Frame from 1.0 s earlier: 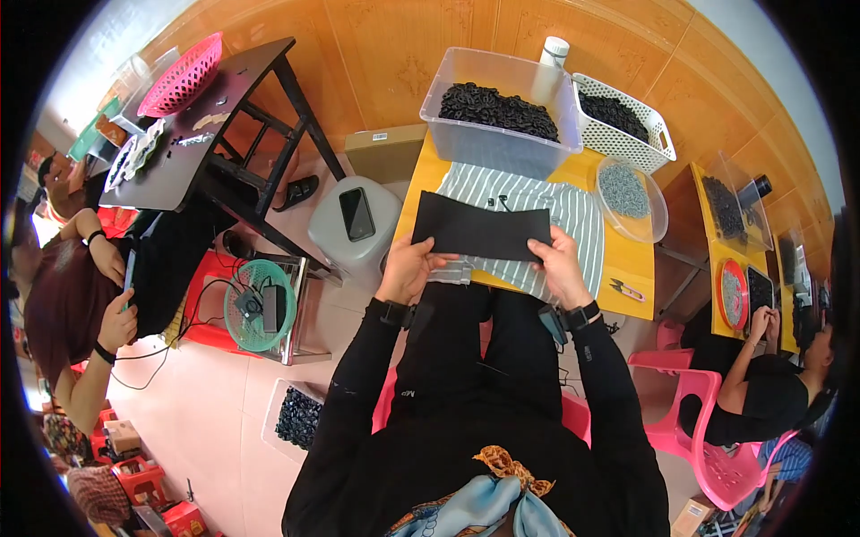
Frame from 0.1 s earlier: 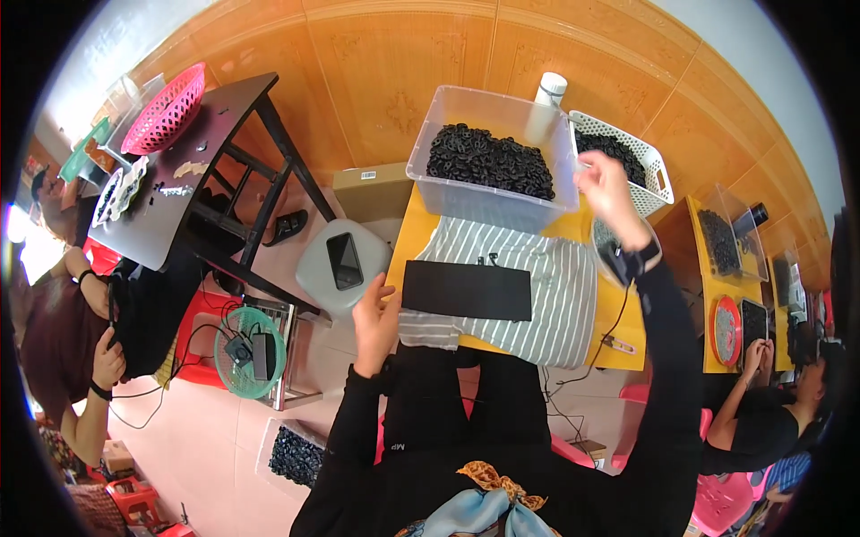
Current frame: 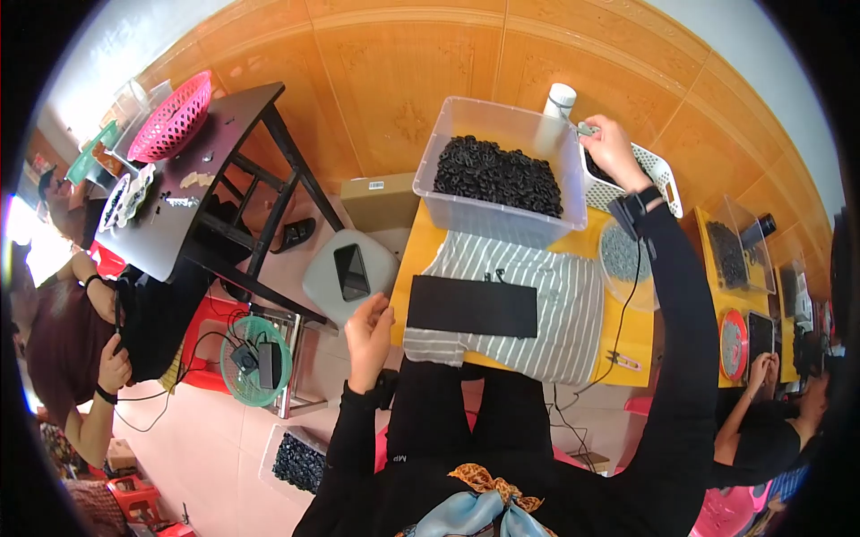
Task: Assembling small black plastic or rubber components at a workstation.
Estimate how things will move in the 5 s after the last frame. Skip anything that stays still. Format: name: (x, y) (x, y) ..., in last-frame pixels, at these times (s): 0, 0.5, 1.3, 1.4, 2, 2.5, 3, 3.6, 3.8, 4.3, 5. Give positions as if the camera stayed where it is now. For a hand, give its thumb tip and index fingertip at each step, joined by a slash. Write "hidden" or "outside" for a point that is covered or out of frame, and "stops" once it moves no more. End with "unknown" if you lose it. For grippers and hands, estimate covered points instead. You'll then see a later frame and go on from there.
white thermos bottle: (552, 125) (549, 122) (522, 49) (501, 41) (322, 352) (339, 377) (342, 367) (344, 380) (344, 382) (341, 379) (339, 363)
white thermos lid: (562, 95) (556, 94) (541, 17) (527, 9) (302, 343) (321, 375) (334, 355) (334, 366) (336, 367) (330, 359) (415, 247)
left hand: (389, 311)/(381, 295) (341, 349)/(341, 343) (309, 360)/(308, 351) (300, 357)/(298, 348) (351, 354)/(308, 332) (363, 398)/(347, 362) (360, 382)/(343, 354) (364, 390)/(349, 361) (359, 396)/(351, 368) (359, 396)/(352, 371) (355, 385)/(345, 367)
right hand: (583, 138)/(587, 123) (546, 102)/(553, 87) (529, 34)/(537, 9) (517, 20)/outside (297, 359)/(308, 323) (321, 390)/(314, 363) (329, 359)/(324, 336) (345, 373)/(329, 359) (349, 373)/(329, 366) (337, 372)/(322, 350) (408, 260)/(416, 233)

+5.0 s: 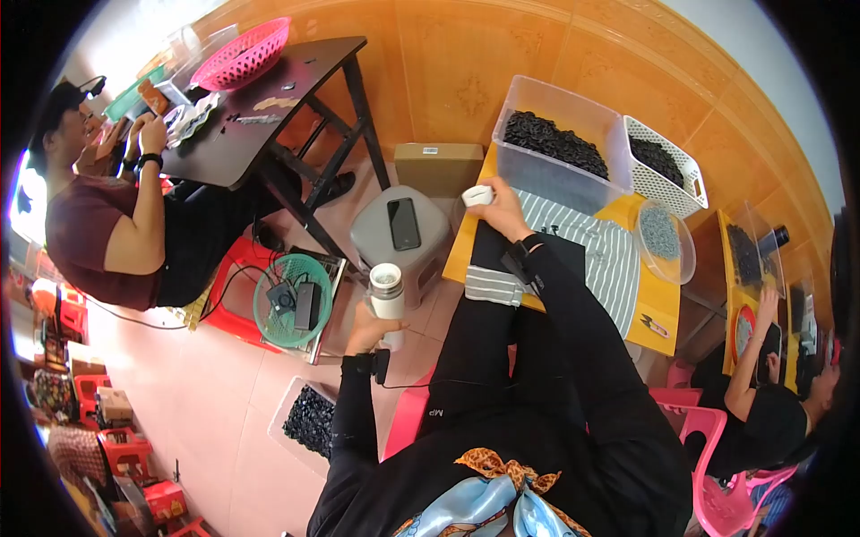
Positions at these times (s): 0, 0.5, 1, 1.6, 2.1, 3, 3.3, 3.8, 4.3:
black rectangular sheet: (535, 254) (535, 254) (525, 255) (519, 250) (520, 254) (507, 266) (527, 309) (503, 343) (490, 328)
white thermos bottle: (388, 303) (369, 306) (381, 292) (352, 224) (363, 226) (372, 225) stops
left hand: (403, 326)/(394, 308) (393, 325)/(381, 306) (407, 311)/(393, 285) (374, 225)/(359, 216) (381, 227)/(361, 219) (435, 265)/(431, 234) (466, 281)/(473, 261) (466, 302)/(474, 281) (435, 310)/(444, 294)
right hand: (466, 211)/(475, 187) (525, 233)/(529, 219) (560, 250)/(565, 236) (565, 268)/(565, 262) (568, 282)/(569, 274) (553, 268)/(545, 262) (597, 288)/(585, 259) (505, 382)/(492, 366) (520, 338)/(532, 306)

